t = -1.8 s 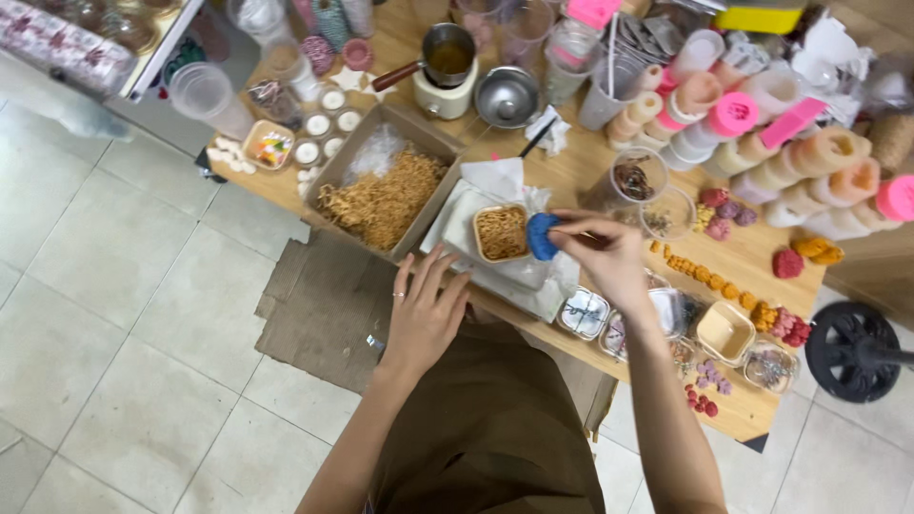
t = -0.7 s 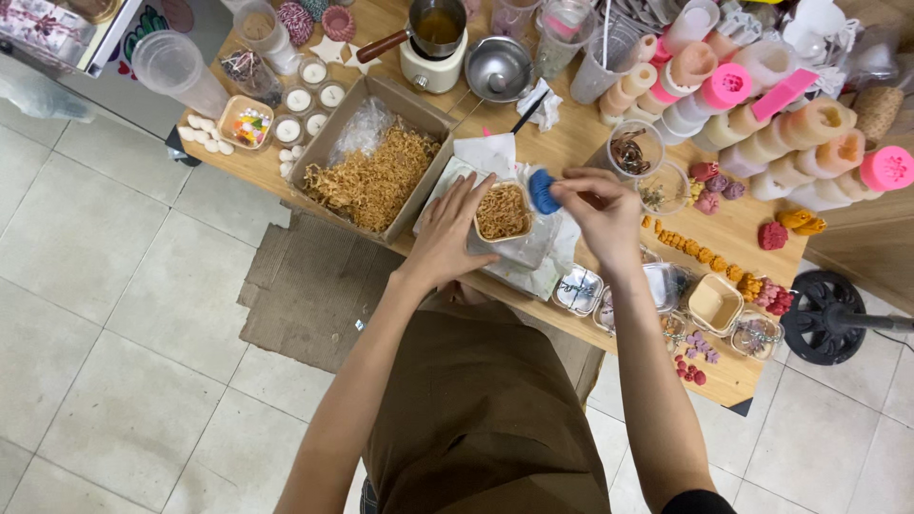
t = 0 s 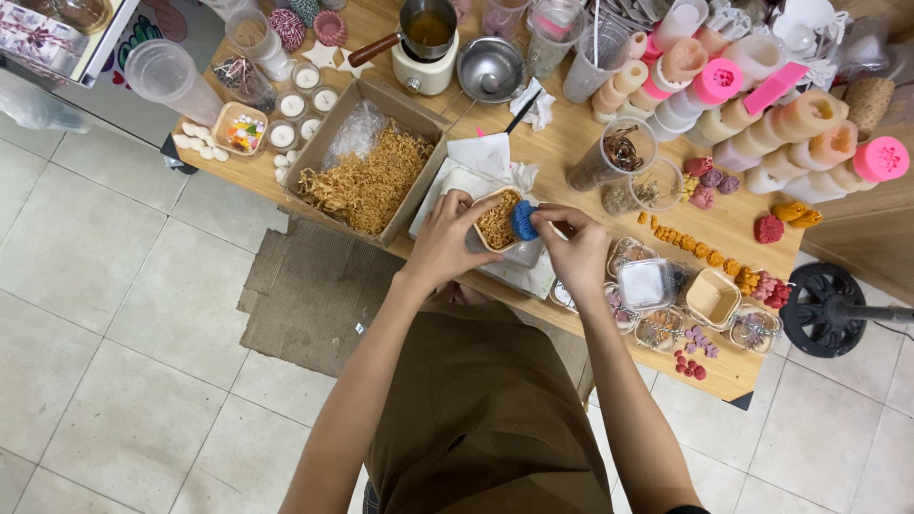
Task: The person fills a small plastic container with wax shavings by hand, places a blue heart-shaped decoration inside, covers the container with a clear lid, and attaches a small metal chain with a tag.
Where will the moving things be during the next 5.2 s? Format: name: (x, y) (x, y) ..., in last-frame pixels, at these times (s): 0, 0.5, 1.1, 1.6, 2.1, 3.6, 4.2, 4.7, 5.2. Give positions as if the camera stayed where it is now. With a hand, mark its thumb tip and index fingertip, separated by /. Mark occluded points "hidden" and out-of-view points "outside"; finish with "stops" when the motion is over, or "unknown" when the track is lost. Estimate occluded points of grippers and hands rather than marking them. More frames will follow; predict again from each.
blue heart-shaped wax decoration: (524, 220) (503, 219) stops
small dried white flower sprig: hidden hidden hidden hidden hidden (630, 213) (495, 223) (488, 232) (488, 233)
left hand: (499, 263)/(498, 198) (502, 258)/(493, 200) (502, 256)/(487, 188) (504, 258)/(488, 183) (511, 260)/(485, 189) (503, 252)/(482, 184) (501, 264)/(472, 202) (487, 263)/(492, 232) (497, 269)/(501, 238)
right hand: (537, 219)/(539, 214) (510, 222)/(511, 212) (508, 222)/(511, 211) (504, 219)/(510, 209) (657, 207)/(649, 203) (649, 218)/(645, 215) (530, 234)/(533, 232) (523, 244)/(527, 238) (515, 252)/(520, 239)

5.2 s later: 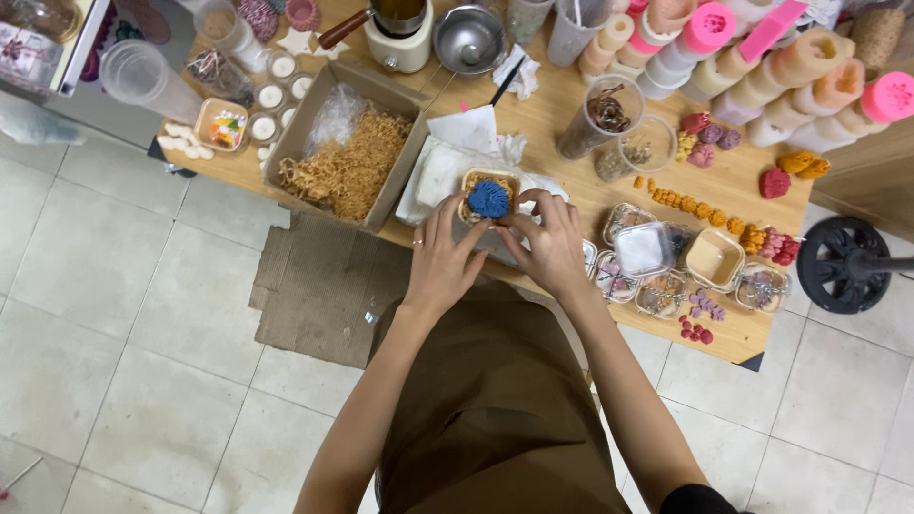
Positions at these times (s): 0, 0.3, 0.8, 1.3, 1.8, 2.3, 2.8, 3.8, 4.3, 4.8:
left hand: (484, 252)/(485, 220) (484, 253)/(485, 215) (489, 265)/(496, 220) (486, 262)/(497, 220) (484, 263)/(494, 222) (478, 261)/(485, 228) (449, 246)/(437, 215) (455, 252)/(433, 216) (461, 246)/(442, 212) (462, 245)/(443, 210)
right hand: (500, 233)/(504, 219) (615, 179)/(619, 169) (618, 149)/(633, 138) (668, 125)/(666, 123) (658, 140)/(663, 127) (587, 187)/(590, 176) (574, 182)/(581, 177) (500, 206)/(495, 194) (490, 214)/(484, 201) (494, 214)/(487, 204)

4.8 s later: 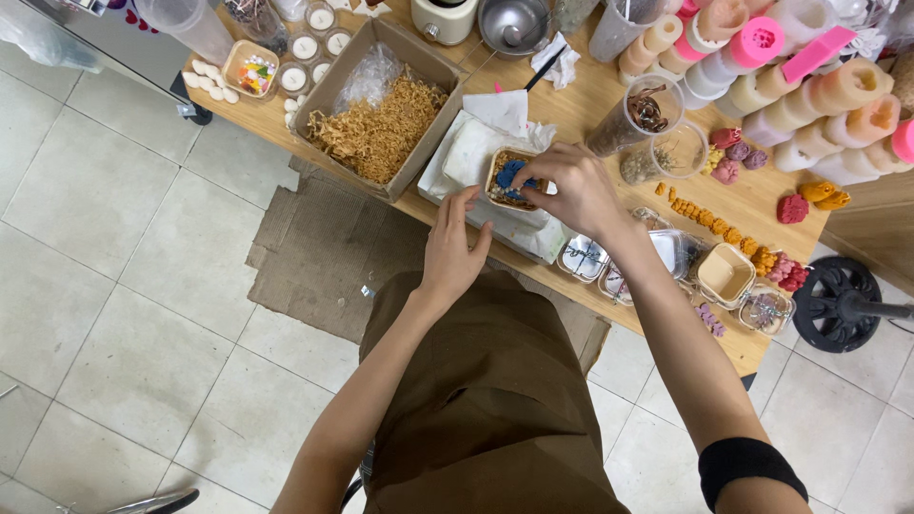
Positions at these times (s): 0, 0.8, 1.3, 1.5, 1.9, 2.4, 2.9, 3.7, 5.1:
small dried white flower sprig: (496, 190) (496, 190) (496, 190) (496, 190) (496, 190) (496, 190) (496, 190) (496, 190) (487, 173)
left hand: (489, 224)/(476, 186) (493, 223)/(483, 188) (493, 224)/(483, 186) (499, 219)/(482, 185) (496, 197)/(482, 176) (510, 207)/(481, 171) (510, 201)/(484, 171) (507, 198)/(488, 158) (479, 178)/(482, 165)
right hand: (527, 196)/(522, 185) (530, 202)/(521, 182) (521, 189)/(524, 179) (525, 190)/(527, 180) (513, 196)/(518, 184) (521, 209)/(529, 198) (520, 207)/(523, 197) (523, 213)/(540, 166) (522, 194)/(523, 168)

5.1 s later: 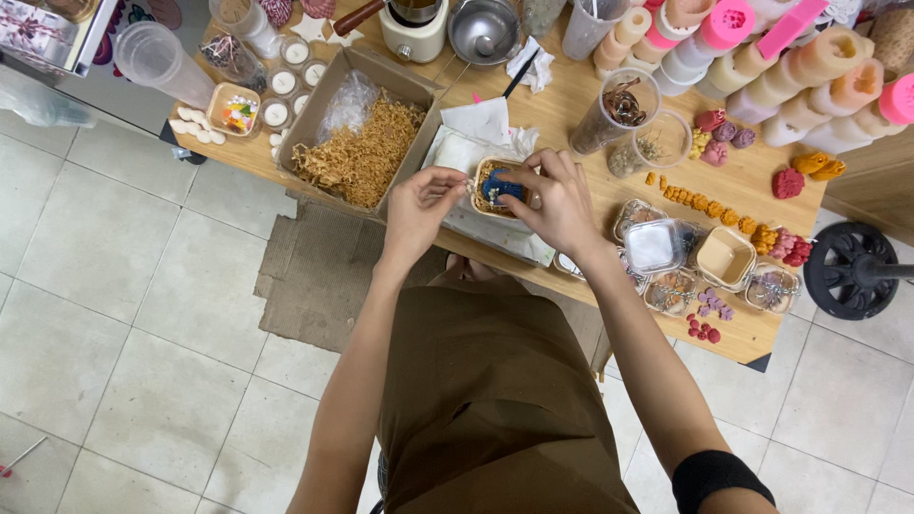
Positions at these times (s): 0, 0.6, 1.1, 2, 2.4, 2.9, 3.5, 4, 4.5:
small dried white flower sprig: (470, 184) (489, 196) (491, 200) (484, 200) (483, 199) (483, 192) stops
small dried white flower sprig: (494, 196) (523, 193) (518, 196) (502, 200) (490, 204) (498, 202) (488, 196) stops
left hand: (461, 191)/(464, 178) (479, 205)/(484, 194) (483, 206)/(488, 196) (479, 203)/(479, 196) (480, 203)/(476, 191) (480, 205)/(479, 195) (466, 223)/(445, 191) (472, 219)/(448, 186) (464, 212)/(438, 174)
right hand: (505, 202)/(503, 177) (530, 199)/(530, 183) (527, 201)/(525, 186) (511, 204)/(509, 190) (499, 210)/(501, 188) (508, 213)/(510, 198) (624, 232)/(654, 202) (538, 194)/(540, 146) (584, 215)/(593, 188)

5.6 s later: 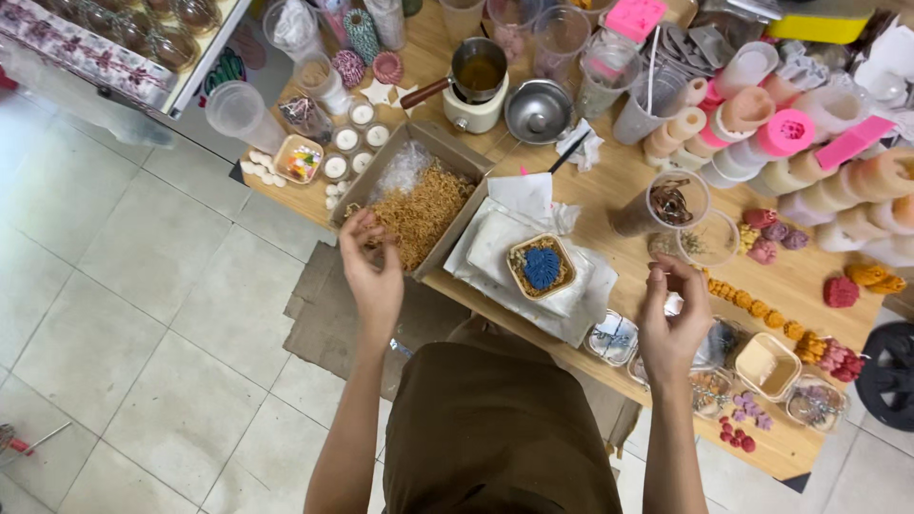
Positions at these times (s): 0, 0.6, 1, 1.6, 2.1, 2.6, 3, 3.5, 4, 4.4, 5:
small square tub with shavings: (541, 267) (527, 276) (530, 263) (531, 265) (528, 253) (538, 262) (547, 279) (549, 291) stops
clear square plastic lid: (710, 343) (710, 343) (710, 343) (710, 343) (710, 343) (710, 343) (710, 343) (710, 343) (710, 343) (710, 343) (677, 337)
round brown kraft tag: hidden hidden hidden hidden hidden (476, 239) (490, 240) (563, 312) (559, 308) stops
round brown kraft tag: hidden hidden hidden hidden hidden (475, 244) (492, 254) stops
left hand: (387, 241)/(363, 212) (306, 122)/(303, 111) (307, 94)/(311, 88) (322, 95)/(320, 90) (338, 88)/(329, 69) (477, 238)/(474, 233) (491, 233)/(492, 229) (567, 294)/(561, 279) (521, 277)/(519, 261) (498, 295)/(498, 280) (491, 311)/(489, 297)
right hand: (654, 275)/(659, 258) (520, 309)/(547, 235) (521, 284)/(555, 212) (521, 268)/(548, 205) (513, 285)/(543, 215) (532, 293)/(548, 224) (531, 313)/(569, 244) (573, 318)/(570, 288) (573, 307)/(580, 298) (567, 313)/(574, 299) (647, 334)/(687, 310)

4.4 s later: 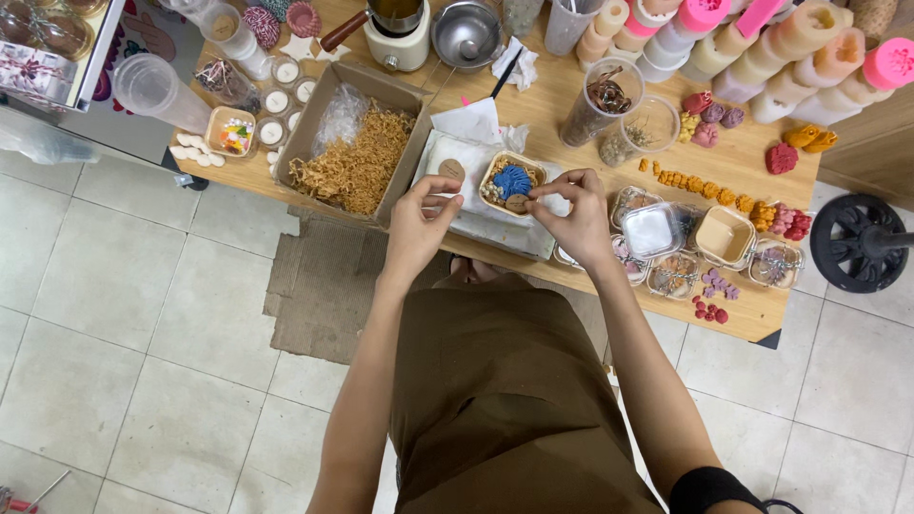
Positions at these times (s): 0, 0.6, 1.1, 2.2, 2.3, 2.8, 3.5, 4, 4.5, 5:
clear square plastic lid: (651, 230) (643, 222) (640, 220) (514, 188) (502, 190) (507, 182) (505, 184) (509, 185) (516, 187) (518, 185)
left hand: (460, 199)/(457, 186) (456, 217)/(453, 205) (456, 224)/(452, 209) (459, 191)/(460, 173) (461, 190)/(464, 178) (474, 190)/(479, 184) (480, 196)/(479, 190) (477, 199)/(468, 187) (536, 223)/(526, 177) (529, 226)/(529, 177)
right hand: (532, 207)/(536, 193) (614, 221)/(647, 189) (624, 234)/(671, 183) (498, 224)/(534, 157) (486, 227)/(515, 159) (490, 215)/(518, 151) (491, 217)/(518, 154) (522, 187)/(548, 139) (555, 177)/(548, 167) (548, 216)/(551, 193)

